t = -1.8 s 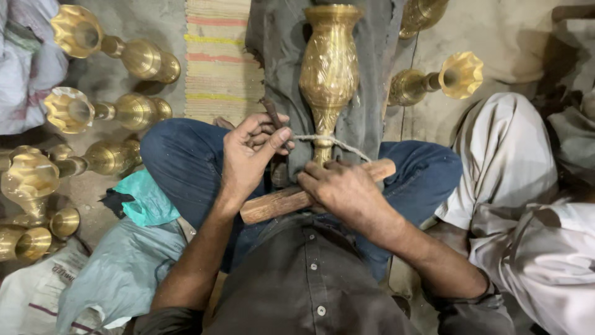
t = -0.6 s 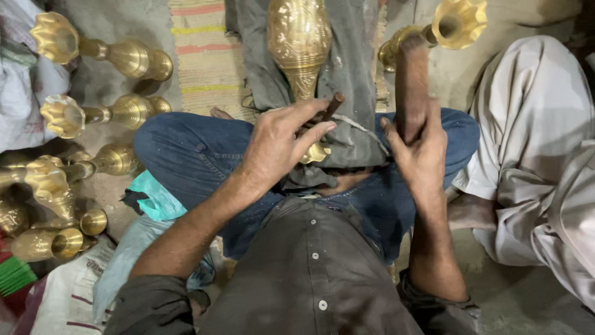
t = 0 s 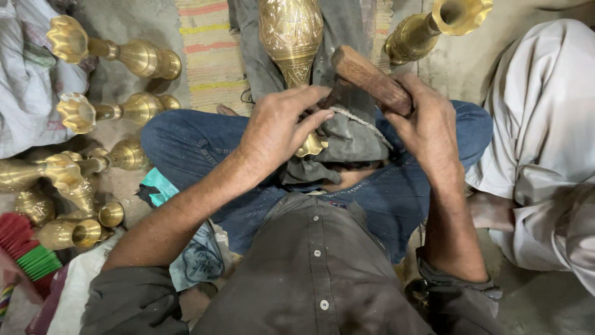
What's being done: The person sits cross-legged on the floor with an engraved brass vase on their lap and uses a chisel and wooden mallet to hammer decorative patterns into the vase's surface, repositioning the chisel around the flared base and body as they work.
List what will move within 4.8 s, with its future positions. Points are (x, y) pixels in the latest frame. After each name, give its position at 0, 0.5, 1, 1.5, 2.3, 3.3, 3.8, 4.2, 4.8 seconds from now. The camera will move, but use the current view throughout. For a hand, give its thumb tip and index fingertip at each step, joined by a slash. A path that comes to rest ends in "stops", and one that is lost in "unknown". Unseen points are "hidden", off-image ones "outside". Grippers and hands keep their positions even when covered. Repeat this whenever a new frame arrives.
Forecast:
wooden mallet: (383, 87) (399, 81) (400, 102) (397, 113) (423, 99) (397, 107) (408, 103) (425, 88) (403, 103)
dark metal chisel: (330, 98) (337, 100) (347, 103) (347, 105) (345, 104) (343, 103) (339, 102) (339, 100) (332, 102)
left hand: (330, 116)/(326, 92) (334, 119)/(332, 95) (343, 121)/(344, 100) (343, 123)/(342, 102) (341, 123)/(342, 103) (337, 122)/(340, 102) (336, 123)/(335, 99) (334, 122)/(333, 98) (330, 123)/(327, 100)
right hand: (387, 113)/(394, 81) (394, 100)/(410, 82) (390, 124)/(406, 110) (396, 135)/(414, 110) (396, 119)/(419, 105) (399, 126)/(416, 99) (398, 126)/(415, 100) (400, 118)/(421, 97) (399, 128)/(411, 105)

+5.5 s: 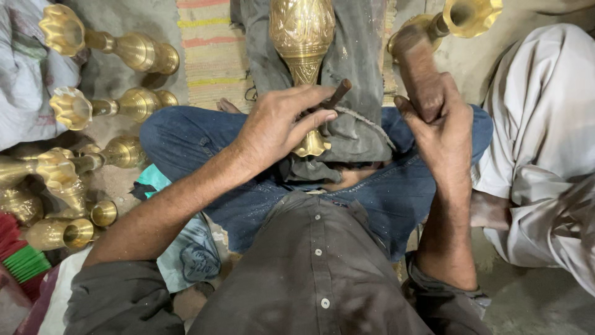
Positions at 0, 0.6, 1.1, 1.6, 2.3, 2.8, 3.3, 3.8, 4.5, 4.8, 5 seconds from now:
wooden mallet: (422, 82) (408, 91) (395, 95) (416, 77) (391, 92) (396, 84) (406, 67) (402, 78) (385, 88) (406, 68) (395, 73)
dark metal chisel: (336, 96) (334, 95) (333, 99) (332, 95) (327, 98) (324, 99) (323, 96) stops
left hand: (333, 119)/(331, 94) (333, 118)/(330, 92) (330, 122)/(327, 99) (328, 119)/(327, 94) (327, 118)/(324, 93) (322, 120)/(321, 96) stops
right hand: (399, 105)/(427, 95) (399, 121)/(416, 90) (397, 122)/(412, 89) (401, 99)/(422, 90) (400, 115)/(411, 91) (397, 111)/(409, 84) (393, 98)/(414, 84) (394, 108)/(406, 79) (398, 110)/(408, 84) (391, 91)/(411, 87) (384, 103)/(403, 86)

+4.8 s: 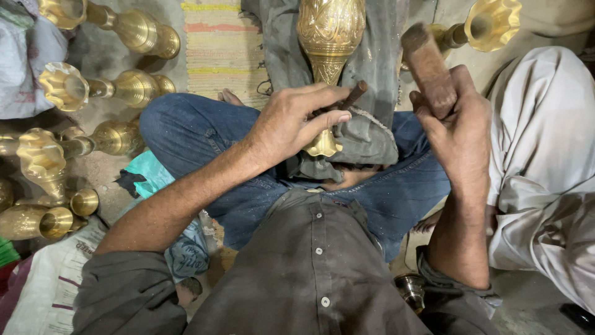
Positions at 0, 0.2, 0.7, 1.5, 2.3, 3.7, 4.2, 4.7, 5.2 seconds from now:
wooden mallet: (433, 79) (421, 83) (405, 96) (432, 72) (419, 86) (418, 89) (419, 83) (432, 68) (403, 90)
right hand: (416, 100)/(436, 98) (407, 111)/(428, 97) (421, 117)/(430, 94) (416, 115)/(434, 89) (412, 111)/(429, 92) (417, 109)/(435, 93) (408, 104)/(427, 90) (413, 108)/(428, 87) (415, 108)/(424, 82)

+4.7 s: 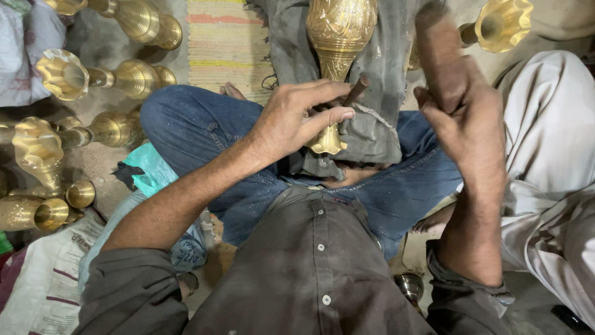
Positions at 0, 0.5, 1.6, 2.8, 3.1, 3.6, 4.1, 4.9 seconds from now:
wooden mallet: (443, 67) (412, 88) (418, 85) (411, 86) (421, 77) (413, 85) (423, 76) (405, 83)
dark metal chisel: (353, 94) (352, 96) (352, 95) (347, 96) (346, 96) (346, 95) (345, 94) (341, 97)
left hand: (347, 118)/(350, 93) (348, 119)/(349, 97) (347, 119)/(348, 95) (344, 120)/(343, 94) (340, 119)/(343, 94) (341, 119)/(340, 94) (340, 118)/(341, 91) (338, 119)/(337, 95)
right hand: (422, 106)/(439, 86) (423, 107)/(434, 81) (424, 103)/(437, 89) (422, 104)/(436, 74) (421, 91)/(436, 79) (428, 100)/(441, 77) (427, 97)/(441, 80) (423, 100)/(439, 82)

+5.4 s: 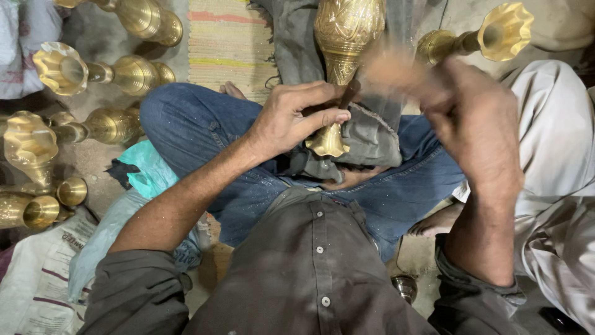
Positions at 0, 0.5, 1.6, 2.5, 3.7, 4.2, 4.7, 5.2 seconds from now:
wooden mallet: (418, 80) (414, 85) (413, 82) (430, 62) (346, 164) (345, 138) (338, 159) (424, 71)
dark metal chisel: (347, 97) (345, 98) (342, 96) (337, 92) (249, 81) (304, 85) (320, 86) (340, 96)
left hand: (343, 120)/(343, 97) (343, 119)/(342, 96) (343, 117)/(342, 94) (336, 115)/(341, 92) (261, 89)/(258, 74) (312, 103)/(311, 84) (332, 105)/(331, 82) (346, 115)/(347, 86)
right hand: (428, 97)/(445, 80) (430, 104)/(447, 79) (425, 98)/(442, 73) (425, 83)/(446, 60) (344, 175)/(353, 146) (339, 158)/(357, 132) (341, 168)/(344, 143) (421, 104)/(443, 69)

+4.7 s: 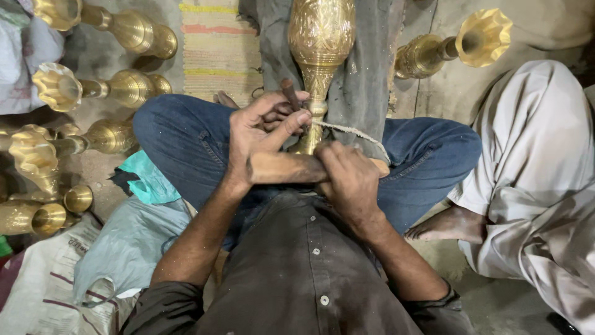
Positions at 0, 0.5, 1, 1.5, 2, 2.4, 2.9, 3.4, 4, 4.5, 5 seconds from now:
wooden mallet: (316, 168) (395, 81) (398, 63) (393, 68) (395, 87) (394, 63) (382, 86) (390, 83) (377, 78) (377, 78) (383, 58)
dark metal chisel: (293, 99) (310, 108) (318, 105) (317, 106) (315, 107) (313, 104) (312, 107) (310, 109) stops
left hand: (305, 117)/(303, 94) (317, 126)/(317, 99) (320, 125)/(313, 100) (318, 126)/(312, 102) (319, 126)/(311, 101) (317, 125)/(312, 100) (316, 126)/(308, 102) (317, 127)/(310, 108) (312, 126)/(308, 101) stops
right hand: (321, 176)/(321, 152) (395, 113)/(413, 79) (388, 87)/(406, 68) (397, 94)/(412, 72) (404, 97)/(413, 79) (396, 81)/(413, 59) (396, 102)/(401, 71) (392, 93)/(404, 74) (385, 93)/(393, 66) (389, 90)/(405, 71) (384, 82)/(395, 58)

